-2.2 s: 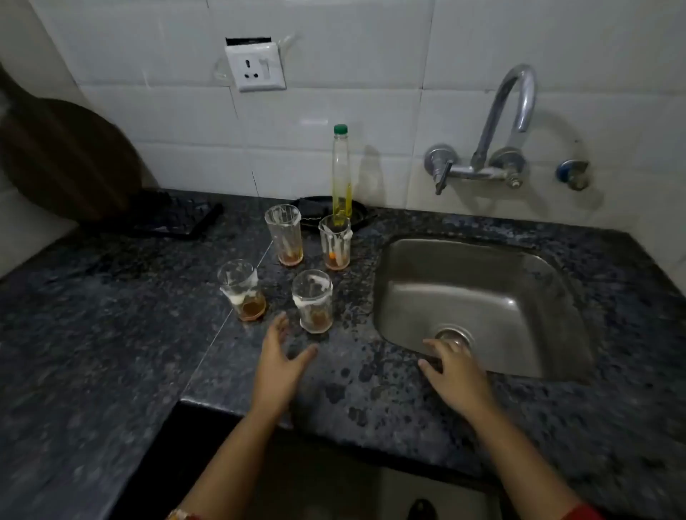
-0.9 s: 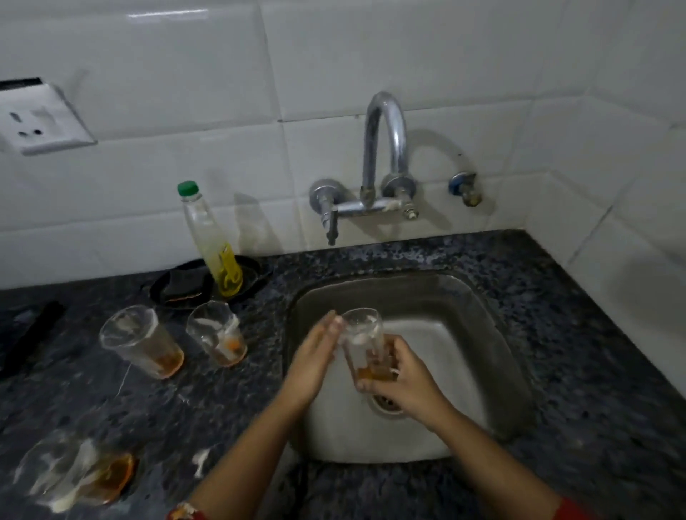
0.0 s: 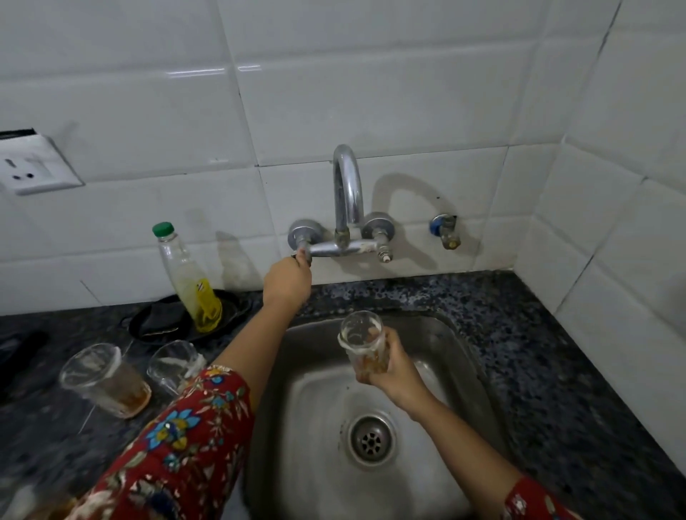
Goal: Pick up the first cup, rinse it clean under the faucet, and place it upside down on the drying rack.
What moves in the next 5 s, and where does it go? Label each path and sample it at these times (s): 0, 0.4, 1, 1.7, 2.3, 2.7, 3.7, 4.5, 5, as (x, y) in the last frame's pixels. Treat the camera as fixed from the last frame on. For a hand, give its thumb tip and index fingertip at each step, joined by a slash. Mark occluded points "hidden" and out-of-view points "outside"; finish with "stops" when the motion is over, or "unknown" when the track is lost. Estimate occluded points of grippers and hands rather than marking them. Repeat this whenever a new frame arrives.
clear drinking glass: (364, 345) (360, 344) (345, 367) (358, 352) (359, 366) (359, 357) (352, 355) (333, 407) (358, 357)
metal faucet lever handle: (303, 255) (298, 270) stops
left hand: (297, 256)/(292, 247) (312, 290)/(306, 276) (344, 395)/(347, 352) (368, 369)/(365, 346) (371, 392)/(368, 358) (373, 378)/(369, 346) (370, 370)/(362, 342) (313, 418)/(325, 379) (368, 369)/(369, 343)
right hand: (355, 377)/(369, 332) (347, 378)/(359, 333) (390, 366)/(357, 343) (369, 368)/(370, 371) (377, 375)/(381, 371) (378, 368)/(371, 363) (367, 365)/(356, 363) (348, 417)/(338, 406) (372, 372)/(365, 368)

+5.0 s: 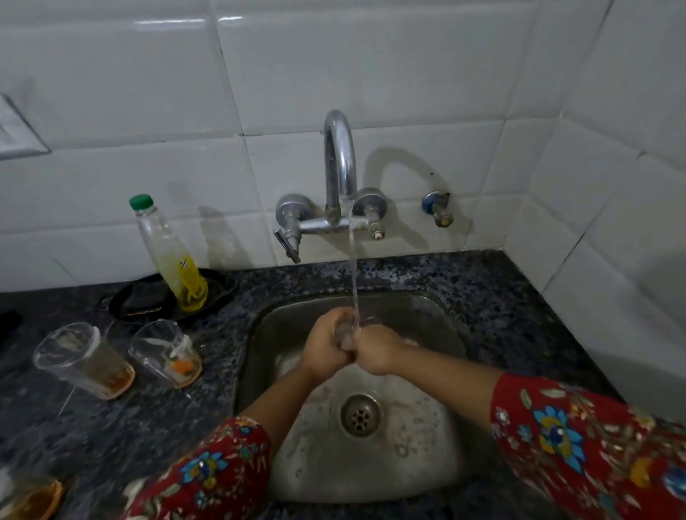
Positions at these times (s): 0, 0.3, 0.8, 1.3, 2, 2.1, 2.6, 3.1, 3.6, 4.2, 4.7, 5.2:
clear drinking glass: (348, 335) (351, 345) (347, 329) (353, 324) (349, 344) (343, 360) (323, 379) (345, 336) (347, 337) (336, 332) (342, 337) (355, 334)
left hand: (358, 347)/(360, 321) (361, 369)/(360, 337) (367, 348)/(361, 337) (366, 337)/(355, 317) (366, 370)/(355, 339) (348, 383)/(343, 349) (308, 403)/(303, 366) (365, 352)/(355, 332) (373, 336)/(362, 317) (358, 342)/(363, 327) (367, 340)/(362, 317) (365, 354)/(351, 307)
right hand: (363, 350)/(355, 346) (369, 352)/(356, 348) (338, 347)/(352, 351) (336, 342)/(348, 339) (358, 382)/(351, 371) (348, 383)/(337, 369) (352, 376)/(336, 384) (344, 303)/(350, 313) (345, 289)/(354, 303) (346, 290)/(348, 312) (343, 282)/(348, 307) (350, 287)/(349, 315)

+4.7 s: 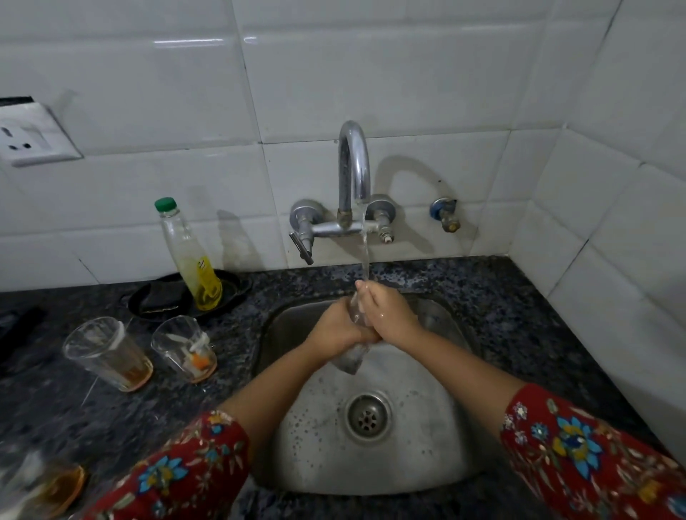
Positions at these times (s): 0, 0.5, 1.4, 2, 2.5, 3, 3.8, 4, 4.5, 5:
clear drinking glass: (354, 336) (366, 333) (367, 346) (337, 317) (350, 311) (359, 316) (345, 306) (364, 322) (372, 340) (356, 344)
left hand: (378, 339)/(372, 317) (375, 353)/(362, 308) (347, 317)/(385, 334) (317, 299)/(359, 307) (359, 278)/(346, 304) (376, 304)/(369, 305) (325, 293)/(353, 304) (360, 288)/(367, 305) (380, 309)/(380, 308) (316, 294)/(349, 305)
right hand: (355, 283)/(360, 306) (361, 288)/(360, 314) (375, 322)/(360, 328) (375, 338)/(350, 306) (378, 329)/(379, 295) (356, 358)/(364, 334) (325, 299)/(359, 272) (355, 343)/(385, 311) (346, 348)/(368, 325) (343, 368)/(348, 332)

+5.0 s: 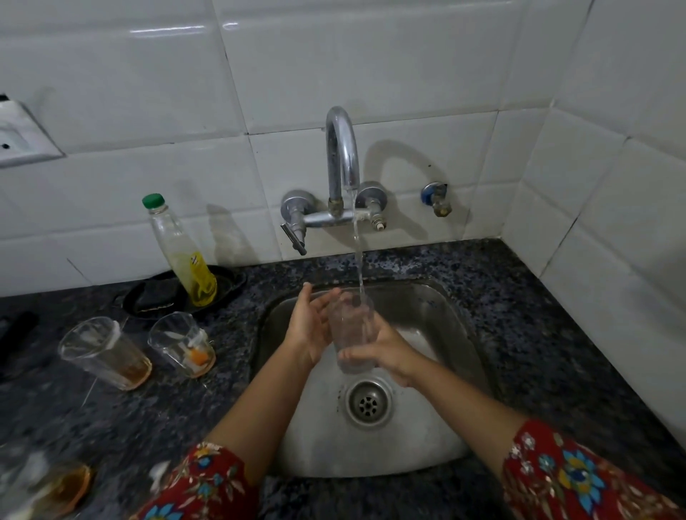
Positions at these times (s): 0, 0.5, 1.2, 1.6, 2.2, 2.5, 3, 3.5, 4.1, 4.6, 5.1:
clear drinking glass: (353, 331) (366, 340) (357, 312) (369, 332) (365, 326) (353, 328) (385, 345) (389, 336) (243, 290) outside outside
left hand: (310, 284)/(344, 293) (352, 300)/(359, 315) (345, 282)/(353, 298) (380, 296)/(376, 301) (315, 245)/(279, 222) (319, 252)/(295, 216) (336, 325)/(323, 308) (347, 350)/(344, 340) (149, 283)/(160, 271) outside outside
right hand: (340, 355)/(344, 319) (352, 353)/(366, 326) (351, 344)/(376, 307) (350, 348)/(360, 327) (345, 348)/(371, 313) (340, 347)/(353, 320) (375, 352)/(398, 304) (370, 357)/(384, 305) (255, 277)/(249, 290) outside outside

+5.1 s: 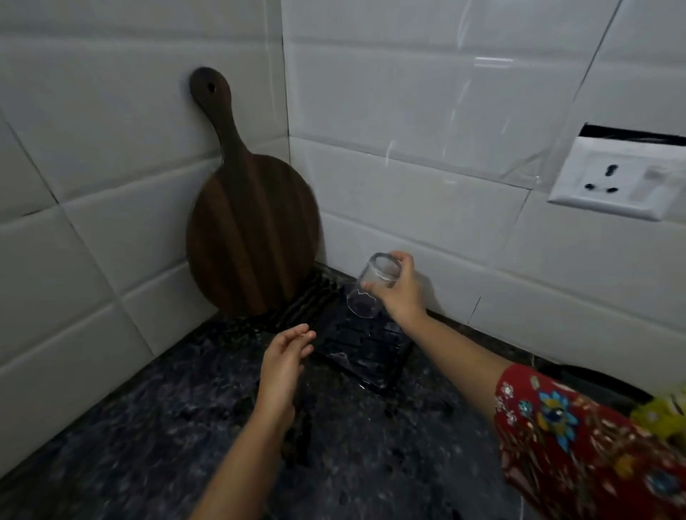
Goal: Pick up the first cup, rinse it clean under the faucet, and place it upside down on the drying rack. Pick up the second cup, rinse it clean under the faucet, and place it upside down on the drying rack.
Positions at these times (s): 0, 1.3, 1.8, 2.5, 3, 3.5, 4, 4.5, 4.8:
clear drinking glass: (374, 285) (359, 296) (359, 296) (359, 296) hidden hidden hidden hidden hidden
left hand: (307, 332)/(312, 325) outside/(520, 508) outside outside outside outside outside outside outside
right hand: (361, 283)/(387, 257) outside outside outside outside outside outside outside outside

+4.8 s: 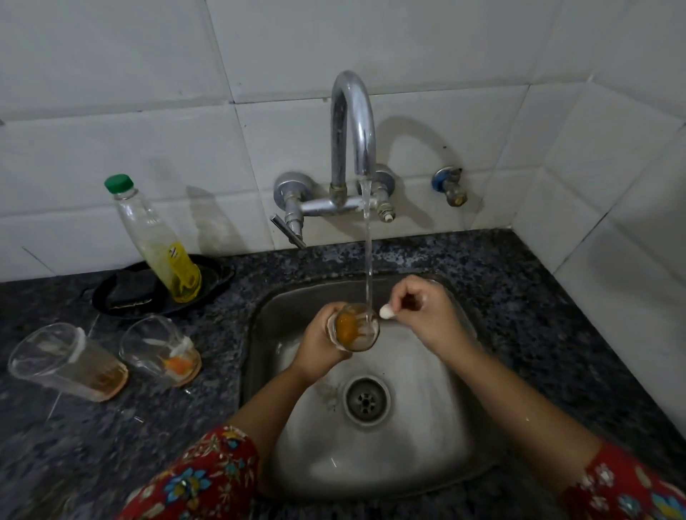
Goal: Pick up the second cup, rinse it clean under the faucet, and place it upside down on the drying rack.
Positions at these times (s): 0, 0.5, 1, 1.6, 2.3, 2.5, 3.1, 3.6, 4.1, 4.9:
clear drinking glass: (353, 328) (355, 328) (357, 336) (355, 327) (334, 363) (352, 343) (356, 329) (356, 333) (353, 336) (334, 366)
left hand: (359, 347)/(353, 311) (364, 345)/(361, 310) (370, 354)/(366, 323) (368, 358)/(362, 318) (325, 382)/(329, 348) (356, 378)/(360, 340) (367, 353)/(368, 317) (367, 354)/(368, 321) (363, 366)/(366, 322) (344, 388)/(349, 359)
right hand: (384, 310)/(390, 306) (364, 345)/(343, 335) (385, 340)/(376, 344) (377, 331)/(369, 331) (341, 374)/(329, 358) (373, 354)/(365, 358) (380, 331)/(378, 335) (370, 349)/(367, 345) (376, 336)/(363, 341) (370, 337)/(356, 355)

